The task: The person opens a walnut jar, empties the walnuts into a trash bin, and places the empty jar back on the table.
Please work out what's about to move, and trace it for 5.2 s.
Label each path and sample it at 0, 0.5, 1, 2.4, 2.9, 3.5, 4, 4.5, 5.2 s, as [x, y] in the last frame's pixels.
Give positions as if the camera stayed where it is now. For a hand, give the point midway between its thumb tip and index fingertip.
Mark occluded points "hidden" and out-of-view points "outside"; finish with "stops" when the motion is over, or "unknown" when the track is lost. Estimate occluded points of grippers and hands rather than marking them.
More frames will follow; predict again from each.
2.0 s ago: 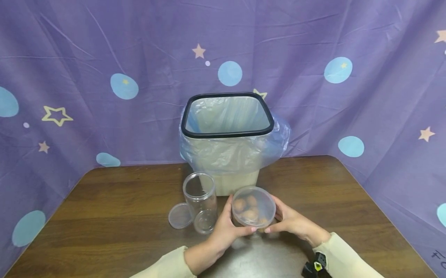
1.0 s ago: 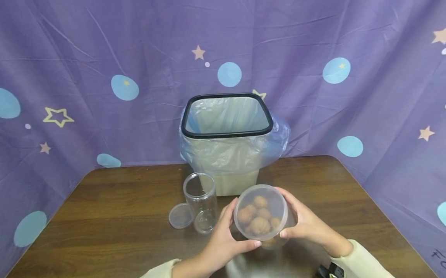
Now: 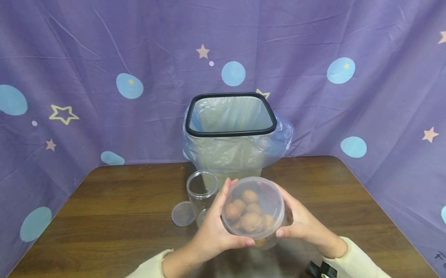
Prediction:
wide clear plastic jar of walnuts: [254, 215] [251, 213] [249, 211] [250, 212] [252, 205] [255, 211] [253, 215] [254, 211] [253, 205]
large translucent round jar lid: [253, 207] [248, 203] [246, 200] [248, 203] [247, 198] [252, 203] [250, 207] [251, 202] [250, 196]
left hand: [236, 208] [231, 202] [229, 199] [230, 203] [229, 199] [224, 201] [224, 200] [229, 198] [230, 195]
right hand: [264, 204] [260, 206] [256, 205] [254, 210] [251, 206] [259, 208] [259, 210] [258, 205] [257, 201]

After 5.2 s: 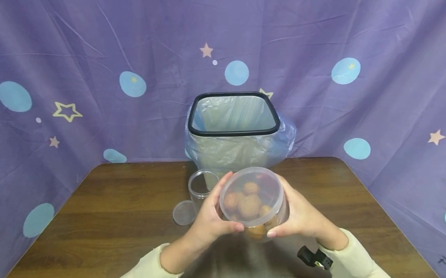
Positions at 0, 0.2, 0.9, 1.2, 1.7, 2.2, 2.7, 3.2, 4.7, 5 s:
wide clear plastic jar of walnuts: [255, 205] [255, 203] [258, 198] [261, 199] [261, 207] [260, 208] [261, 208] [262, 206] [257, 199] [262, 201]

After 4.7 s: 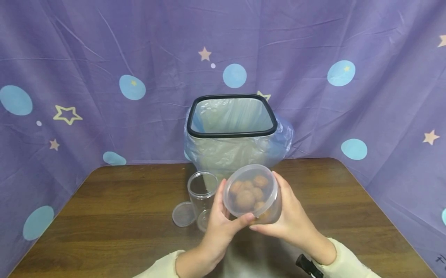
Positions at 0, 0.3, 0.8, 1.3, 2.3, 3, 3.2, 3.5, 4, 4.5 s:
wide clear plastic jar of walnuts: [255, 198] [260, 200] [262, 211] [258, 214] [259, 220] [256, 219] [256, 216] [255, 211] [256, 208] [256, 206]
large translucent round jar lid: [250, 192] [256, 191] [259, 203] [254, 207] [256, 213] [254, 210] [254, 208] [252, 204] stops
left hand: [232, 195] [232, 200] [230, 200] [231, 199] [236, 205] stops
right hand: [256, 199] [262, 200] [267, 208] [264, 211] [264, 216] [261, 215] [260, 214] [258, 210] [256, 209] [257, 206]

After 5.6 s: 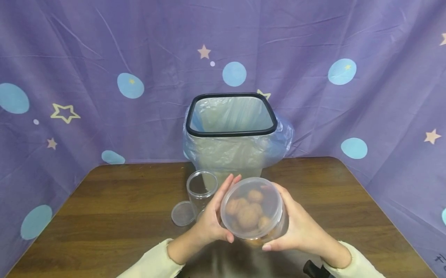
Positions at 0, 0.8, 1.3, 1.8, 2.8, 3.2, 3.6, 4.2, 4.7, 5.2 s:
wide clear plastic jar of walnuts: [255, 213] [253, 217] [254, 216] [254, 211] [278, 200] [289, 193] [296, 188] [307, 174] [317, 148] [318, 125]
large translucent round jar lid: [252, 208] [250, 210] [252, 210] [251, 206] [232, 217] [229, 246] [240, 245] [248, 244] stops
left hand: [227, 203] [229, 204] [231, 206] [231, 205] [214, 218] [211, 247] [226, 243] [235, 242] [234, 240] [221, 226]
right hand: [259, 214] [264, 212] [258, 216] [257, 212] [280, 202] [291, 196] [298, 191] [310, 178] [319, 150] [320, 125]

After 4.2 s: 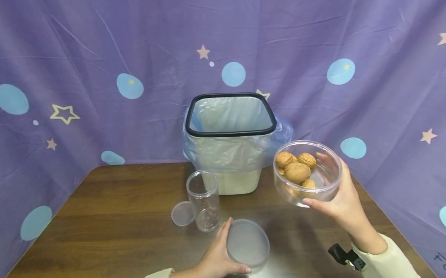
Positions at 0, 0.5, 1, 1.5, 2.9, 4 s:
wide clear plastic jar of walnuts: [307, 174] [317, 148] [317, 125] [302, 103] [281, 88] [273, 90]
left hand: [235, 242] [234, 240] [221, 226] [166, 137] [189, 108] [189, 109]
right hand: [309, 177] [318, 149] [319, 124] [305, 102] [282, 90] [274, 91]

